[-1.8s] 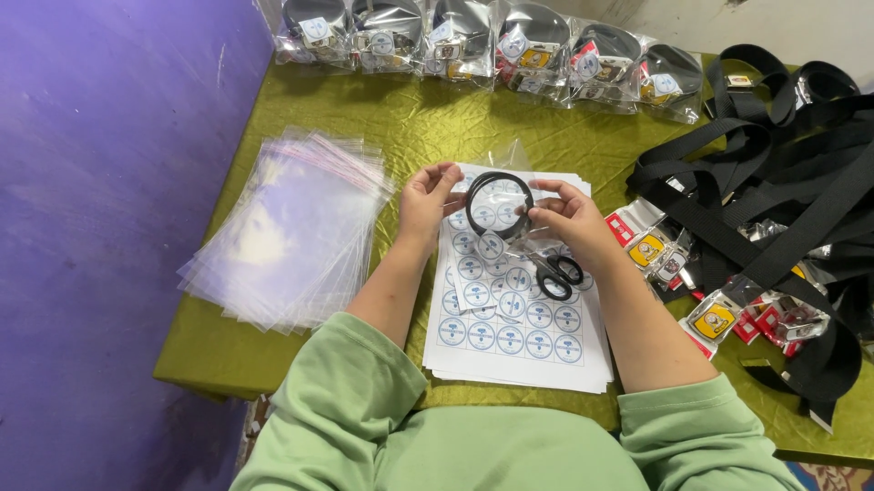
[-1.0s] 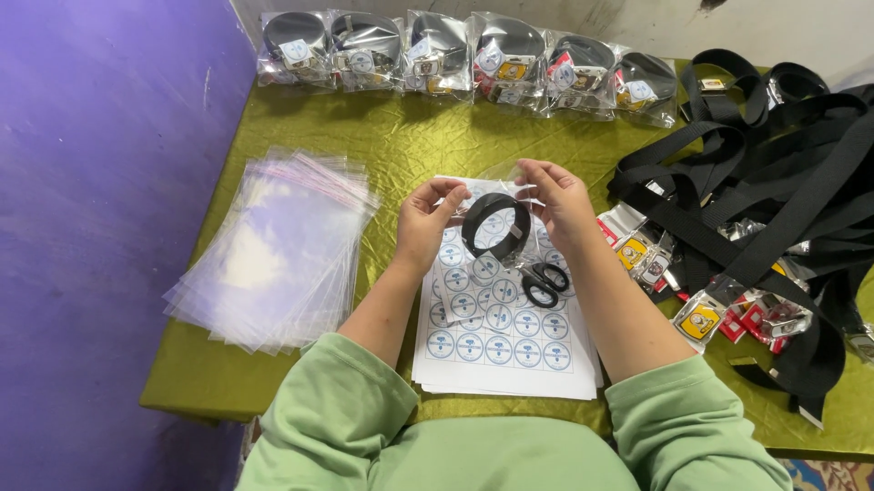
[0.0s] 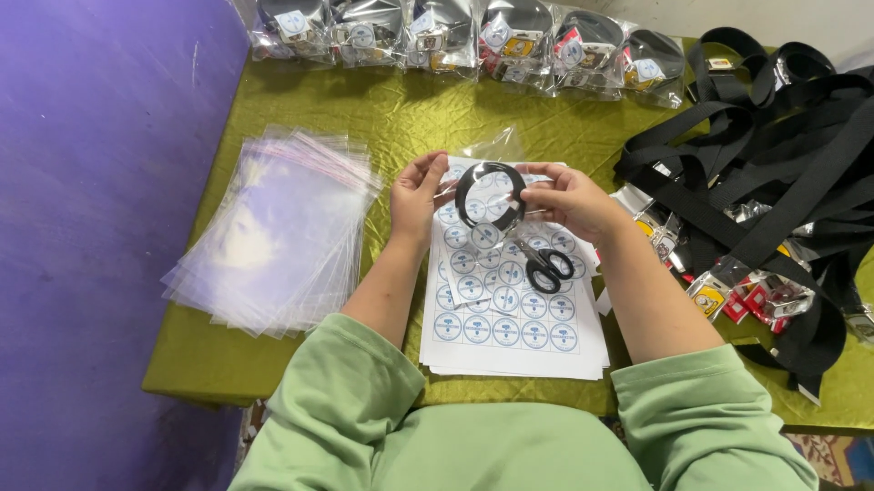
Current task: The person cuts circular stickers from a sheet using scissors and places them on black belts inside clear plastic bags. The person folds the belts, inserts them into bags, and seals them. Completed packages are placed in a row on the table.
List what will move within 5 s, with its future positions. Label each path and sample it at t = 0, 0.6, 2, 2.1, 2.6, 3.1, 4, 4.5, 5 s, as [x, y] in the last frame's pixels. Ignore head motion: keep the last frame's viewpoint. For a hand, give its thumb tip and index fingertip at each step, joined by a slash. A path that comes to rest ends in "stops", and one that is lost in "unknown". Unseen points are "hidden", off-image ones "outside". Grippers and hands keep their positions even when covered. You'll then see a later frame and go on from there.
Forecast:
coiled black belt in clear bag: [489, 198] [501, 174] [494, 172] [494, 172] [502, 166] [500, 172] [633, 64] [642, 50] [636, 54]
left hand: [444, 155]/[444, 154] [482, 188]/[480, 180] [463, 178]/[458, 170] [461, 177]/[456, 168] [474, 175]/[460, 168] [474, 176]/[462, 164] [461, 178]/[458, 166] [439, 186]/[439, 176] [436, 185]/[439, 177]
right hand: [521, 197]/[514, 168] [538, 173]/[534, 159] [523, 188]/[521, 174] [522, 190]/[520, 174] [530, 185]/[527, 174] [535, 179]/[527, 179] [665, 69]/[664, 75] [660, 55]/[666, 58] [658, 55]/[660, 64]

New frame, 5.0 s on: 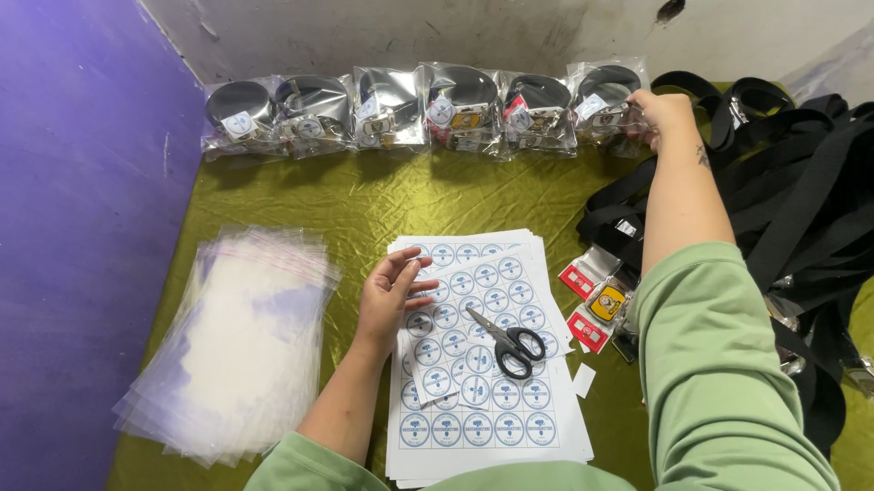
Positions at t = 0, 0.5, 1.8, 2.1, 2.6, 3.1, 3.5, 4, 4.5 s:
black-handled scissors: [508, 344] [508, 344] [508, 344] [507, 343] [487, 350] [507, 323] [504, 329] [497, 334] [496, 338]
partly cut sheet of round stickers: [475, 329] [475, 329] [475, 329] [475, 329] [468, 312] [468, 306] stops
left hand: [415, 264]/[420, 252] [417, 260]/[419, 248] [425, 251]/[426, 240] [439, 253]/[439, 242] [436, 292]/[414, 256] [471, 344]/[452, 297] [362, 278]/[343, 248] [280, 292]/[247, 268] [436, 332]/[414, 286]
right hand: [629, 98]/[633, 106] [607, 96]/[626, 75] [539, 219]/[548, 149] [530, 335]/[531, 309] [510, 337]/[518, 320] [520, 310]/[530, 297] [525, 309]/[530, 297] [519, 310]/[522, 296] [522, 306]/[524, 291]

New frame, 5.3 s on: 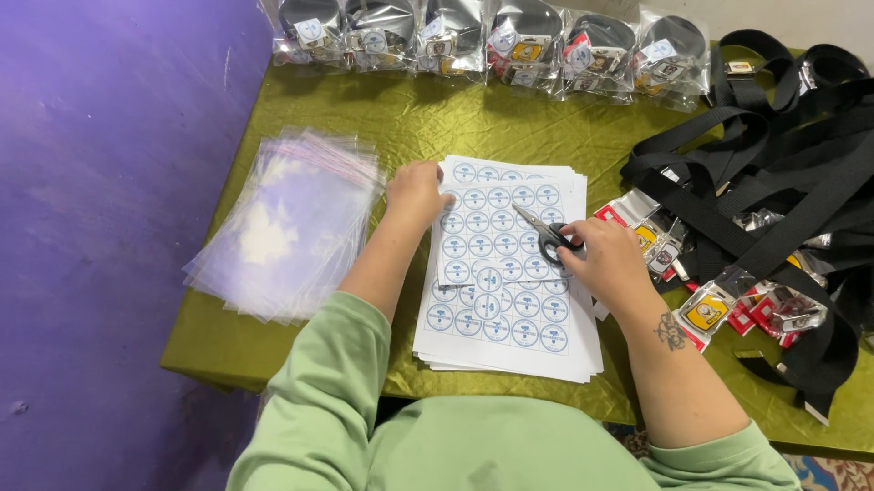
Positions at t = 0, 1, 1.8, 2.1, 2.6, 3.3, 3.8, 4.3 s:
black-handled scissors: [549, 236] [569, 233] stops
black belt with yellow buckle and red tag: hidden hidden hidden hidden [729, 219] [829, 83] [857, 51] [657, 55]
tangled bunch of black belts: [758, 211] [758, 211] [822, 209] [822, 200] [839, 191] [826, 194] [800, 190] outside
left hand: [452, 199]/[438, 182] [460, 212]/[437, 172] [513, 161]/[505, 110] [510, 171]/[504, 114] [508, 173]/[500, 113] [522, 185]/[513, 121] [596, 199]/[600, 138] [543, 166]/[553, 140]
right hand: [562, 249]/[564, 232] [686, 218]/[709, 199] [693, 169]/[687, 150] [766, 129]/[754, 111] [711, 230]/[737, 218] outside outside [772, 60]/outside

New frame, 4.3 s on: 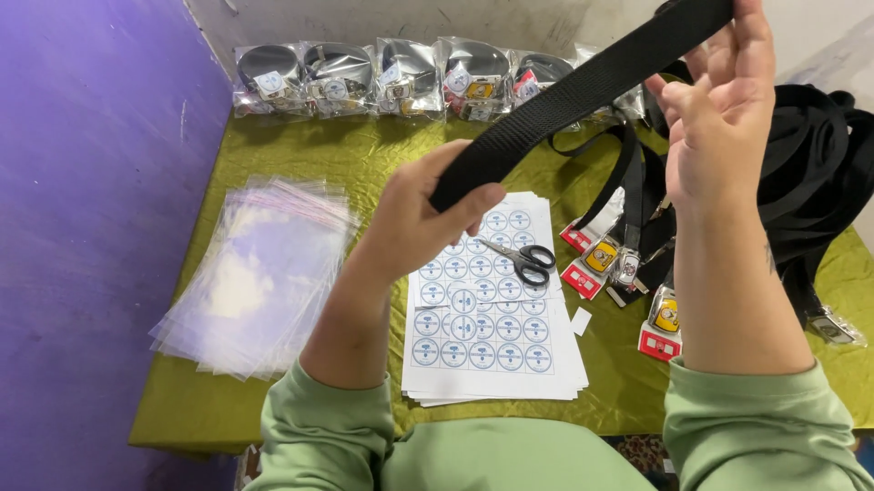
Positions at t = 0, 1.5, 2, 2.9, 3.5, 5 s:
black belt with yellow buckle and red tag: [580, 93] [460, 194] [463, 207] [502, 159] [589, 188] [428, 174]
tangled bunch of black belts: [785, 198] [759, 190] [751, 195] [751, 195] [751, 195] [745, 183]
left hand: [496, 195]/[503, 170] [365, 148]/[371, 116] [387, 153]/[392, 133] [390, 160]/[395, 145] [531, 221]/[500, 155] [430, 151]/[435, 84]
right hand: [676, 90]/outside [848, 99]/[835, 119] [698, 192]/[717, 125] [649, 200]/[668, 179] [677, 114]/[702, 123] [822, 160]/[827, 129]

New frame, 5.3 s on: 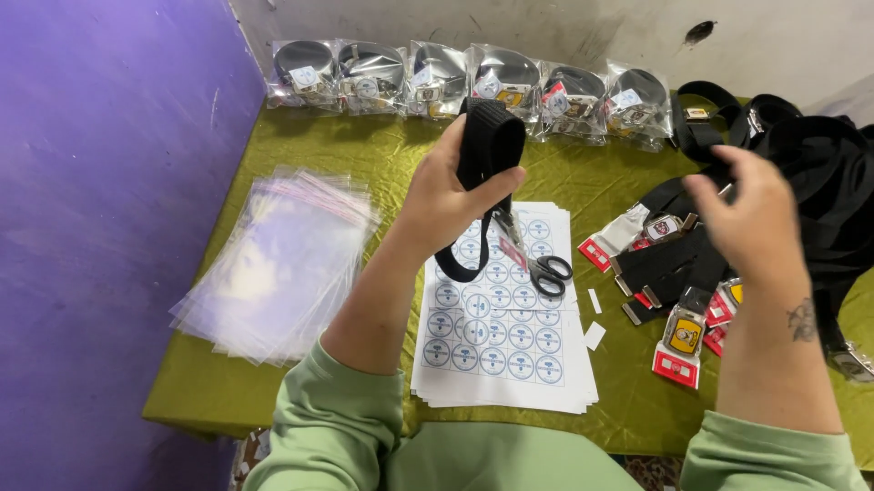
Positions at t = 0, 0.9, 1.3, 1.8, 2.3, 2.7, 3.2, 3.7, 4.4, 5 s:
black belt with yellow buckle and red tag: [485, 177] [509, 201] [483, 219] [485, 217] [500, 219] [499, 217] [504, 215] [505, 211] [496, 213] [515, 217]
left hand: [523, 174]/[510, 140] [473, 200]/[484, 189] [457, 174]/[447, 185] [492, 203]/[485, 174] [511, 208]/[513, 124] [502, 198]/[517, 115] [513, 202]/[528, 127] [511, 200]/[522, 124] [503, 206]/[519, 136] [469, 226]/[522, 171]
right hand: [689, 187]/[714, 157] [640, 214]/[612, 184] [643, 218]/[608, 225] [575, 264]/[566, 237] [546, 269]/[536, 230] [543, 258]/[539, 219] [536, 251]/[534, 218] [501, 259]/[503, 237] [511, 251]/[515, 208] [556, 235]/[556, 192]

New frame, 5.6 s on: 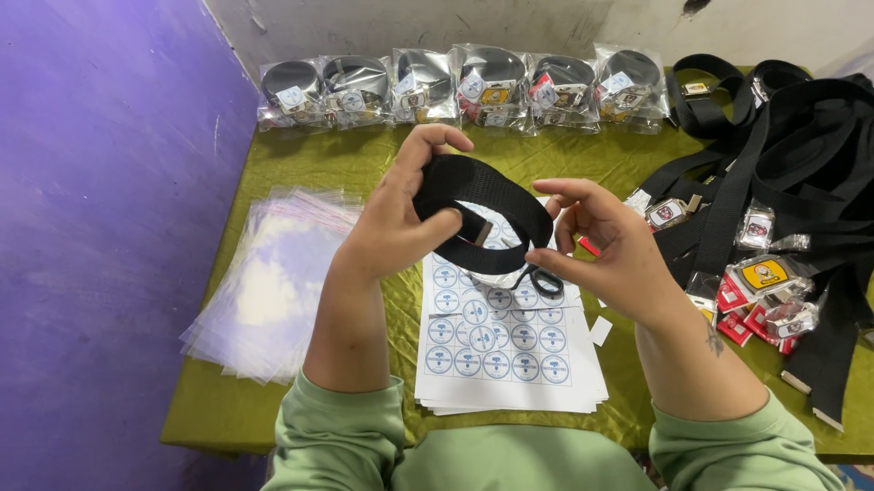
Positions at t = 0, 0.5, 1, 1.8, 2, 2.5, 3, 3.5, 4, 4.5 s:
black-handled scissors: [544, 281] [544, 281] [544, 281] [597, 228] [597, 206] [553, 205] [557, 207] [583, 203] [577, 211] [553, 226]
black belt with yellow buckle and red tag: [481, 215] [492, 237] [491, 202] [473, 170] [480, 174] [494, 185] [495, 184] [499, 177] [489, 181] [511, 199]
left hand: [460, 211]/[467, 155] [513, 207]/[498, 169] [491, 191]/[491, 183] [475, 175]/[476, 141] [488, 183]/[487, 143] [499, 194]/[498, 157] [506, 196]/[501, 148] [507, 198]/[496, 136] [495, 188]/[482, 124] [514, 214]/[513, 142]
right hand: [532, 256]/[538, 190] [515, 245]/[531, 185] [561, 230]/[560, 228] [620, 250]/[622, 228] [593, 224]/[615, 188] [558, 237]/[591, 200] [568, 231]/[590, 207] [549, 223]/[568, 206] [552, 225]/[578, 207] [525, 258]/[557, 201]

